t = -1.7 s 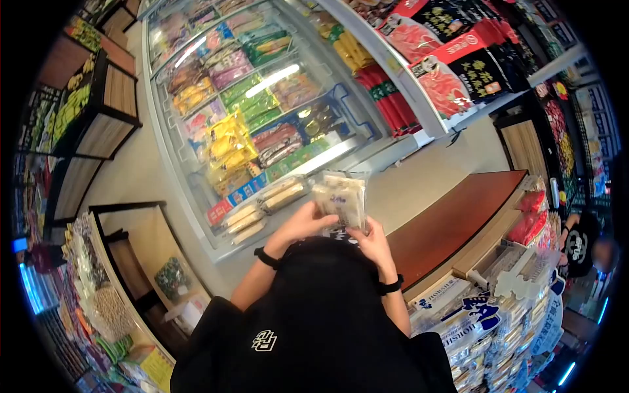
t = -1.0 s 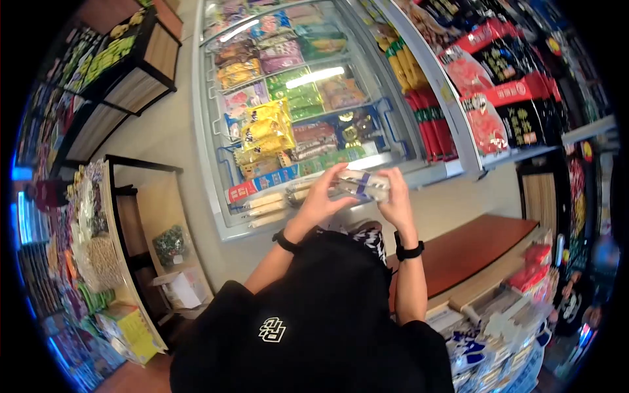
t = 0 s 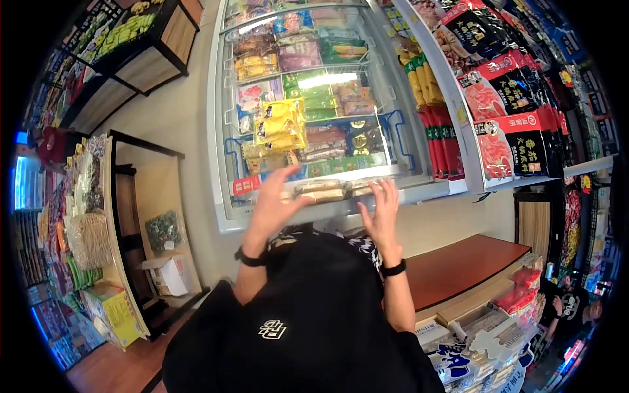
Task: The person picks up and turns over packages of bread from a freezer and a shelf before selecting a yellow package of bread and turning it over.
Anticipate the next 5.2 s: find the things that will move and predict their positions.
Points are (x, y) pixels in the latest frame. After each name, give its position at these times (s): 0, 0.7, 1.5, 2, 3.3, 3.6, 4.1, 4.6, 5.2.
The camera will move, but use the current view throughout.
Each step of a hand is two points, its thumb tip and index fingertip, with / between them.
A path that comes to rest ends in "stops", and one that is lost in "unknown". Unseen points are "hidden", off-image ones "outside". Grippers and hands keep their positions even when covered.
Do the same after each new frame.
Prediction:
white bread package in clear wrap: hidden (274, 213) (331, 236) (361, 323) outside outside (416, 380) (419, 377) (424, 374)
left hand: (314, 200)/(301, 166) (270, 221)/(251, 206) (307, 225)/(308, 218) (355, 291)/(349, 297) outside outside (405, 389)/(400, 389) (413, 386)/(406, 376) (417, 376)/(414, 376)
right hand: (363, 201)/(370, 181) (299, 226)/(293, 210) (338, 253)/(347, 236) (356, 340)/(370, 326) outside outside (405, 390)/(414, 391) (407, 389)/(420, 392) (411, 387)/(418, 387)

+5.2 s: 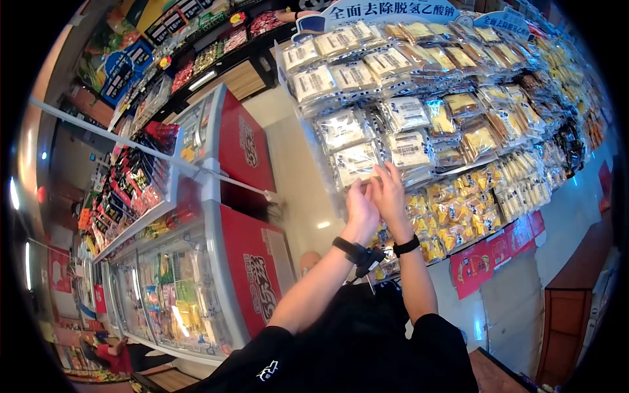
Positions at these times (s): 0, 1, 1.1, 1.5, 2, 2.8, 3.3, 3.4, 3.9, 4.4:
left hand: (358, 175)/(367, 176) (365, 180)/(380, 184) (362, 178)/(382, 187) (349, 172)/(364, 175) (351, 172)/(374, 171) (319, 289)/(318, 274) (292, 306)/(288, 299) (288, 312)/(283, 305) (238, 314)/(222, 315) (229, 342)/(218, 341)
right hand: (375, 177)/(377, 164) (411, 163)/(442, 163) (413, 165)/(437, 170) (401, 155)/(425, 169) (400, 164)/(414, 173) (322, 296)/(318, 288) (298, 337)/(284, 303) (298, 341)/(280, 308) (288, 344)/(273, 314) (237, 338)/(232, 322)

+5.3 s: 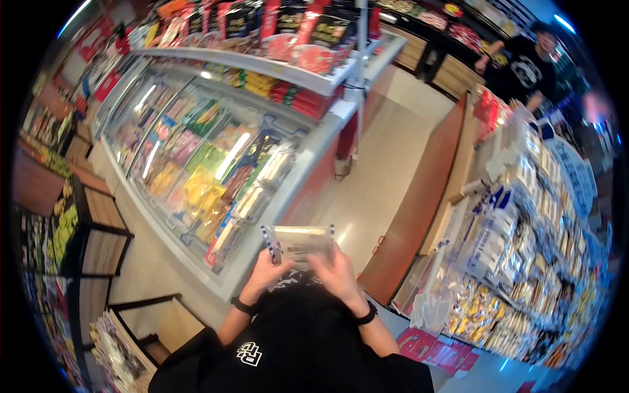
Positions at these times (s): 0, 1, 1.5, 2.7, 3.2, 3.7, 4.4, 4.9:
white bread package in clear wrap: (299, 245) (498, 309) (513, 281) (516, 267) stops
left hand: (293, 258)/(292, 244) (480, 312)/(482, 308) (503, 277)/(493, 288) (503, 258)/(500, 273) (509, 265)/(504, 277) (508, 269)/(505, 277) (509, 270)/(509, 278) (505, 266)/(509, 277)
right hand: (310, 255)/(316, 237) (487, 321)/(498, 315) (513, 295)/(516, 290) (518, 281)/(525, 283) (517, 269)/(526, 268) (526, 305)/(535, 299) (527, 245)/(531, 246) (525, 242)/(539, 243)

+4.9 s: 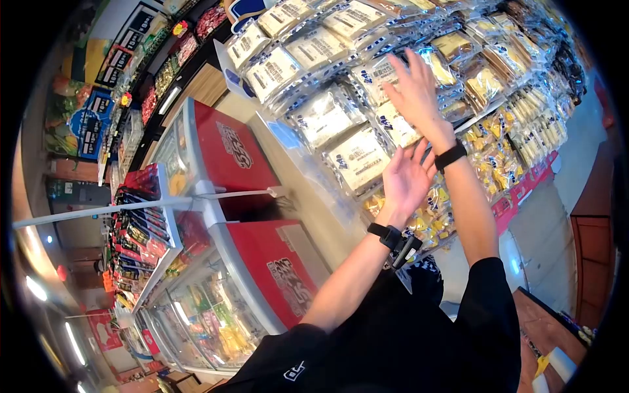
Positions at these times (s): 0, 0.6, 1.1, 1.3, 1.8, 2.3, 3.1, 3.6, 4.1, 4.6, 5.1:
small yellow snack packet: hidden hidden hidden hidden hidden (448, 241) (448, 241) (448, 241) (448, 241) (462, 256) (485, 281)
left hand: (396, 142)/(416, 142) (390, 138)/(421, 130) (394, 133)/(426, 127) (395, 133)/(427, 129) (463, 286)/(456, 226) (370, 337)/(365, 318) (405, 318)/(400, 305) (414, 296)/(410, 291) (456, 246)/(450, 246) (444, 258)/(437, 253) (475, 291)/(472, 287)
right hand: (386, 81)/(398, 54) (364, 95)/(364, 76) (366, 92)/(369, 68) (392, 106)/(405, 70) (532, 184)/(538, 161) (502, 294)/(500, 287) (470, 325)/(479, 314) (461, 310)/(462, 306) (455, 266)/(453, 265) (443, 253)/(441, 250) (480, 293)/(477, 282)

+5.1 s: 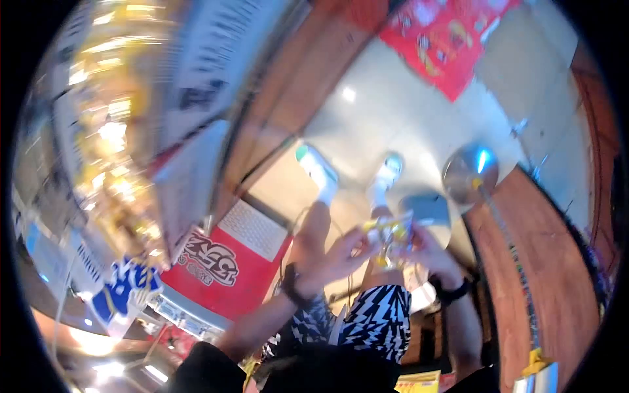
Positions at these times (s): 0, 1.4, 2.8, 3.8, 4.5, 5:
small yellow snack packet: (389, 237) (30, 204) hidden hidden hidden hidden
left hand: (376, 248)/(376, 234) (53, 259)/(62, 199) (150, 362)/(126, 350) (179, 343)/(184, 340) (192, 342)/(196, 338) (199, 325)/(202, 319)

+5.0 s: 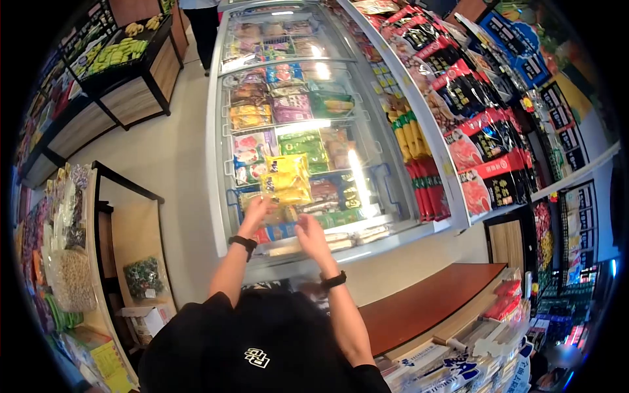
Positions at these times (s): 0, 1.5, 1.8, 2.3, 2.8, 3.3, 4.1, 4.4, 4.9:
yellow bread package: (291, 192) (324, 251) (332, 268) (338, 283) (329, 294) (336, 314) (329, 297) (336, 294) (346, 293)
left hand: (269, 192)/(272, 199) (301, 247)/(302, 232) (308, 258)/(312, 252) (317, 275)/(320, 260) (325, 284)/(326, 263) (333, 324)/(344, 305) (326, 286)/(328, 271) (328, 277)/(330, 263) (329, 272)/(335, 264)
right hand: (296, 224)/(300, 213) (343, 262)/(343, 257) (335, 282)/(347, 268) (334, 293)/(341, 283) (330, 307)/(359, 284) (340, 317)/(364, 299) (326, 316)/(345, 295) (337, 310)/(358, 294) (358, 303)/(366, 298)

